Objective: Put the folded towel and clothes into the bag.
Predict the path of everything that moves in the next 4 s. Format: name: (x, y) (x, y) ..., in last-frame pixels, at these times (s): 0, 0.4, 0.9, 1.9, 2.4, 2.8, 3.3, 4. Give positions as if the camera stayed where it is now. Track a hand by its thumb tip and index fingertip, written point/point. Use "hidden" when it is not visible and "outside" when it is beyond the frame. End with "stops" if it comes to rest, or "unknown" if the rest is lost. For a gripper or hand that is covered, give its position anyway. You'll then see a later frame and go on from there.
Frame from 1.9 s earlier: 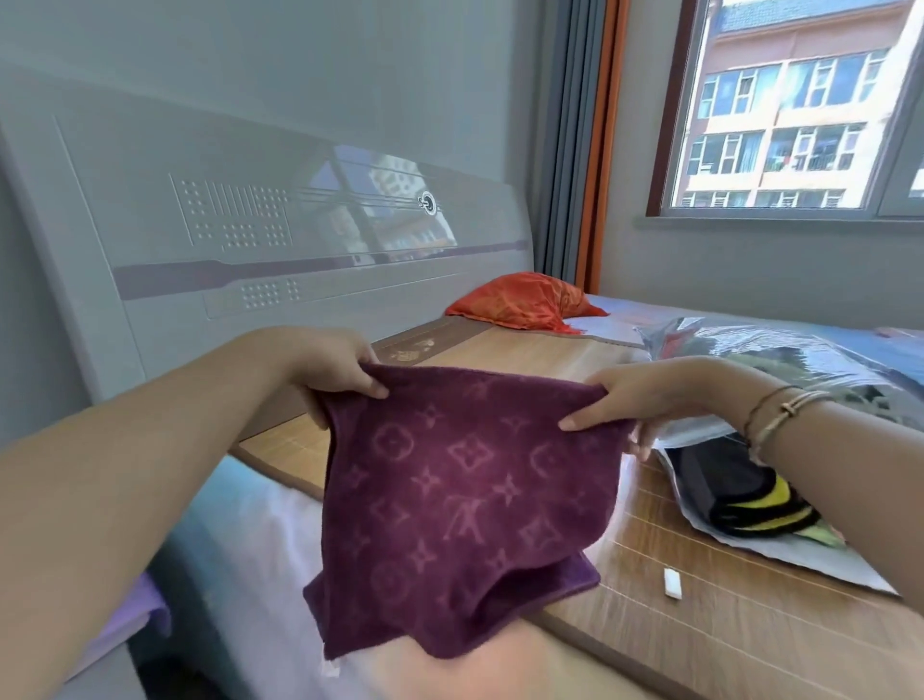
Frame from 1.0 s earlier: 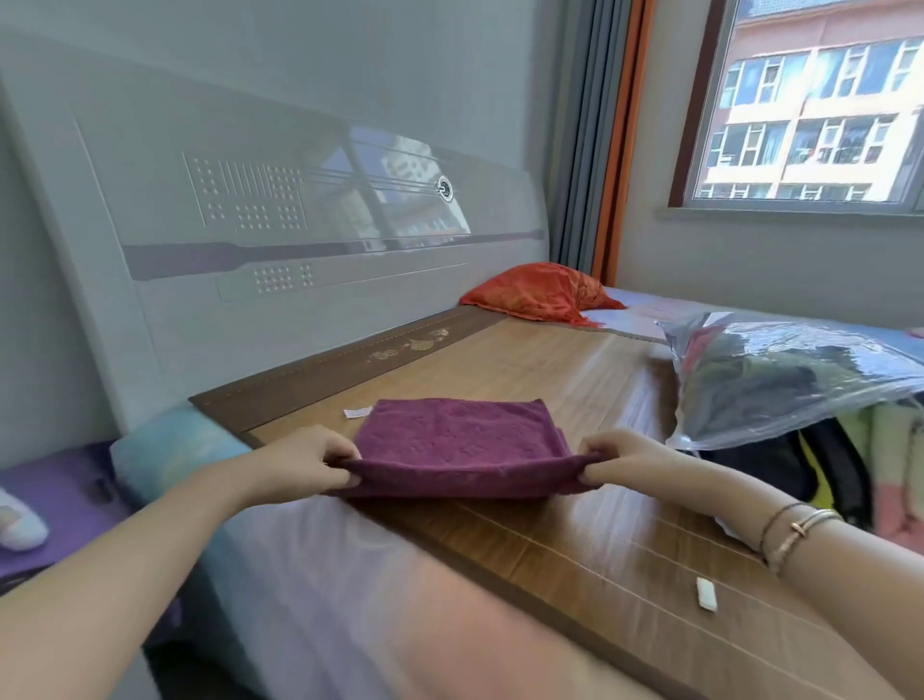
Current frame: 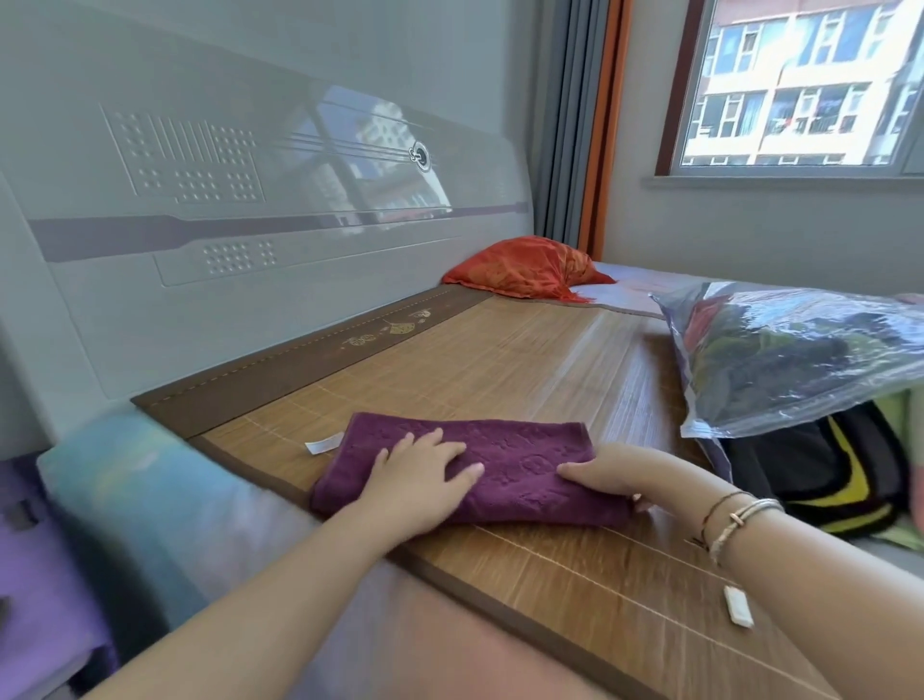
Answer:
purple towel: (484, 469) (477, 459) (546, 412) (827, 543) outside outside outside outside
clear vacuum compression bag: (801, 375) (801, 375) (801, 375) (801, 375) (824, 382) (805, 414) (769, 423) (790, 421)
left hand: (483, 462)/(466, 438) (462, 499)/(473, 437) (506, 408)/(519, 408) (873, 506)/(856, 464) outside/(902, 353) outside outside outside
right hand: (556, 460)/(593, 466) (565, 440)/(556, 438) (582, 402)/(579, 391) outside outside outside outside (909, 447)/outside

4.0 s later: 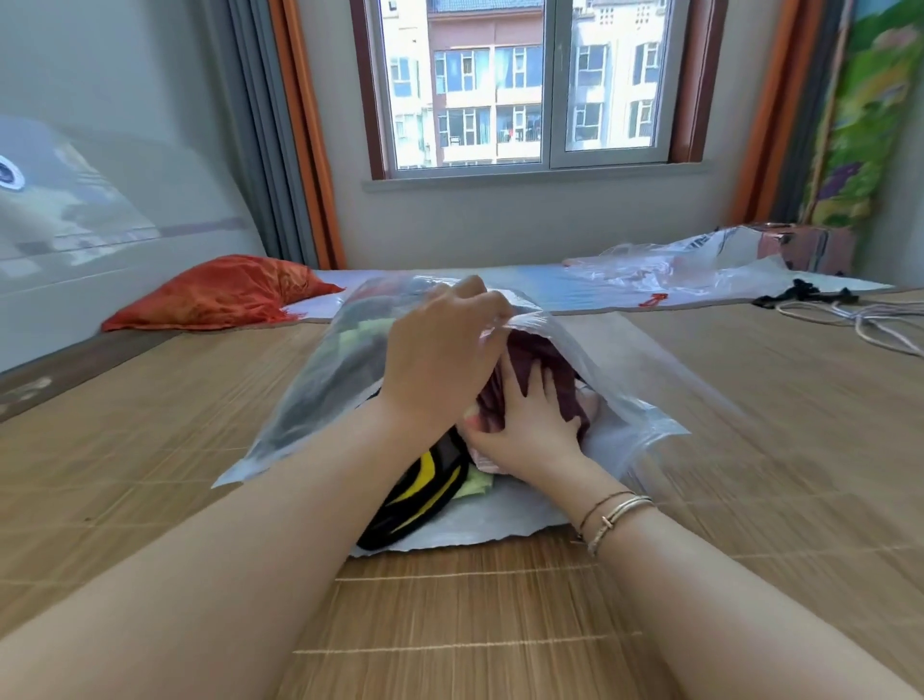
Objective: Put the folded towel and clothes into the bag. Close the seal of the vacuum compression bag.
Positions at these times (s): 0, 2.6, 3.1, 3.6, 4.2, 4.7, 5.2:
purple towel: (531, 372) (649, 435) stops
clear vacuum compression bag: (450, 397) (458, 387) (433, 421) (433, 421) (451, 438) (458, 499) (456, 521)
small white sealing clip: (243, 698) (243, 698) (243, 698) (308, 640) (350, 613) outside outside
dark gray garment with yellow stripes: (414, 483) hidden (472, 469) stops
left hand: (503, 318)/(512, 311) (332, 501)/(331, 546) (277, 550)/(289, 565) (218, 465)/(262, 549) (360, 519)/(346, 558) (419, 643)/(444, 675) (418, 670)/outside

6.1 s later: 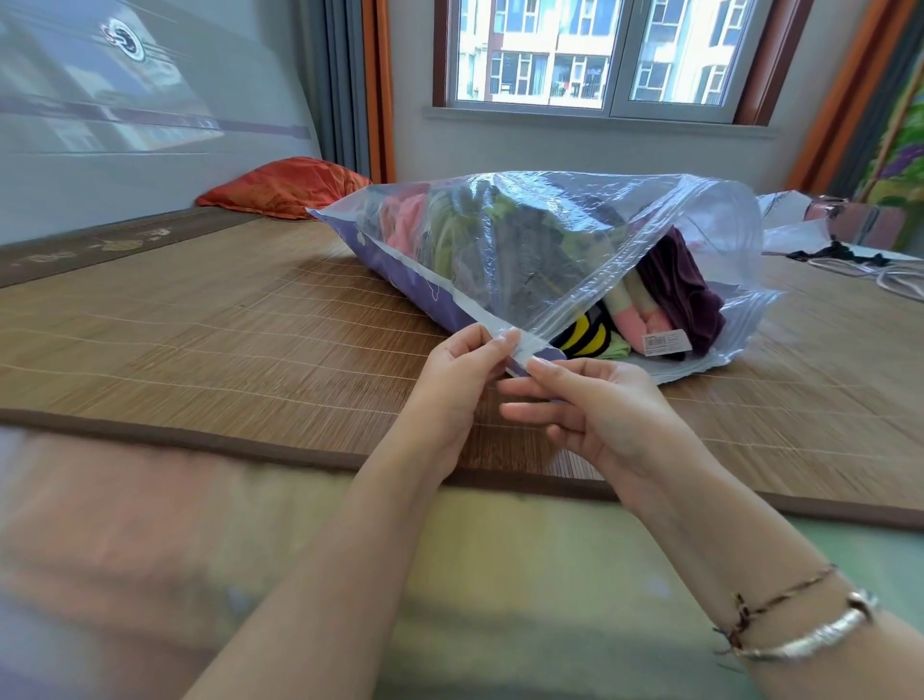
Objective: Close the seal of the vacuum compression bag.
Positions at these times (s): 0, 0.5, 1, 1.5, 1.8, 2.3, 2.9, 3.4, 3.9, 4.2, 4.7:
small white sealing clip: (531, 365) (524, 367) (529, 365) (549, 363) (532, 359) (520, 351) (499, 350) (523, 345) (501, 351) (490, 340) (524, 338)
left hand: (521, 334)/(518, 358) (517, 329)/(523, 345) (516, 328)/(520, 348) (516, 328)/(516, 348) (521, 327)/(518, 362) (518, 334)/(513, 362) (479, 338)/(486, 365) (515, 325)/(529, 364) (490, 321)/(510, 365) (488, 336)/(504, 367) (469, 333)/(462, 368)
right hand: (528, 357)/(523, 368) (523, 373)/(511, 370) (525, 369)/(524, 369) (533, 358)/(548, 369) (524, 359)/(524, 372) (520, 350)/(519, 364) (501, 343)/(500, 351) (530, 331)/(548, 372) (519, 335)/(526, 386) (490, 326)/(510, 375) (516, 327)/(526, 355)

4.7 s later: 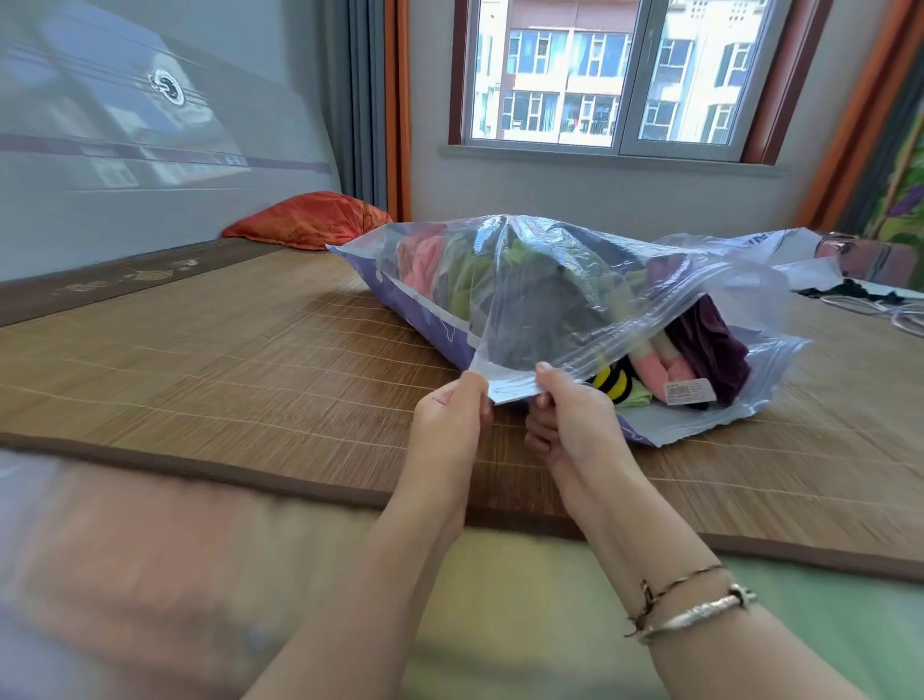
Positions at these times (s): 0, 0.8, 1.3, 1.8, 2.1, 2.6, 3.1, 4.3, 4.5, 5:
purple towel: (703, 339) (703, 339) (703, 339) (703, 339) (669, 336) (642, 325) (649, 354) stops
clear vacuum compression bag: (570, 316) (575, 319) (573, 320) (557, 320) (552, 320) (534, 325) (535, 320) (509, 328) (507, 330) (493, 334)
small white sealing clip: (543, 380) (596, 382) (593, 386) (590, 390) (590, 390) (590, 390) (590, 390) (644, 408) (642, 410) (696, 418)
left hand: (489, 374)/(483, 409) (439, 382)/(418, 404) (588, 358)/(610, 399) (576, 378)/(587, 398) (585, 369)/(605, 397) (559, 395)/(566, 436) (533, 365)/(550, 398) (478, 368)/(479, 403) (604, 357)/(618, 412) (610, 400)/(594, 403)
right hand: (534, 368)/(545, 397) (589, 379)/(593, 394) (622, 362)/(599, 406) (667, 395)/(665, 385) (628, 382)/(598, 381) (607, 393)/(597, 412) (611, 375)/(627, 406) (633, 402)/(650, 422) (633, 400)/(647, 422) (683, 418)/(710, 431)

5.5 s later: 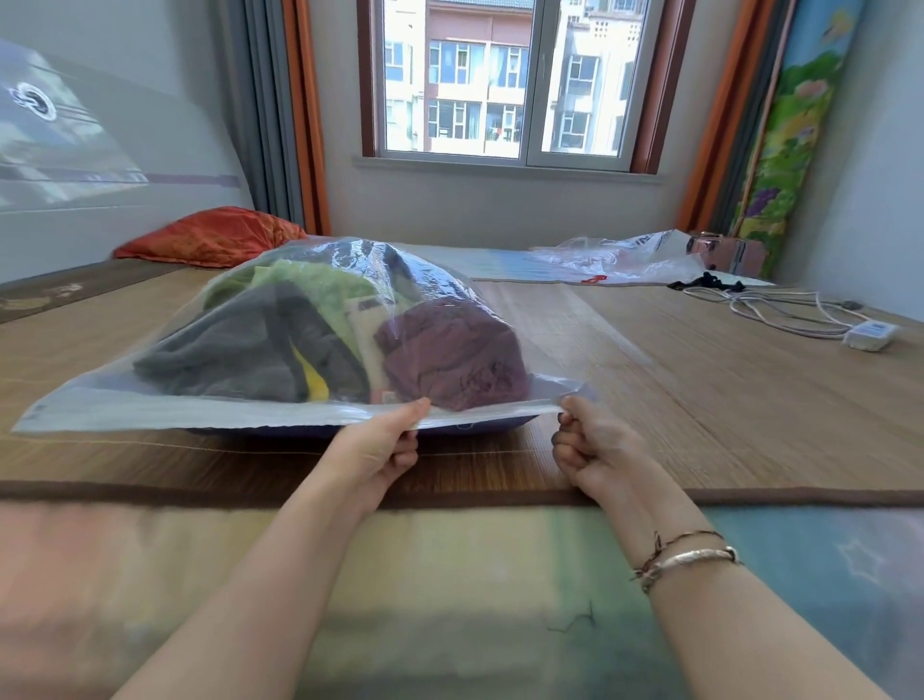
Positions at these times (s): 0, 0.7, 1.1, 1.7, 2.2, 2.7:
clear vacuum compression bag: (332, 346) (340, 347) (348, 346) (349, 353) (355, 351) (367, 353)
small white sealing clip: (564, 406) (601, 409) (611, 408) (602, 405) (591, 402) (412, 406)
left hand: (431, 403)/(411, 409) (552, 386)/(548, 427) (614, 403)/(618, 418) (369, 408)/(361, 426) (228, 406)/(229, 430) (169, 416)/(172, 422)
right hand: (555, 407)/(572, 413) (596, 408)/(613, 423) (604, 403)/(635, 421) (599, 409)/(600, 427) (582, 384)/(580, 411) (411, 411)/(404, 430)

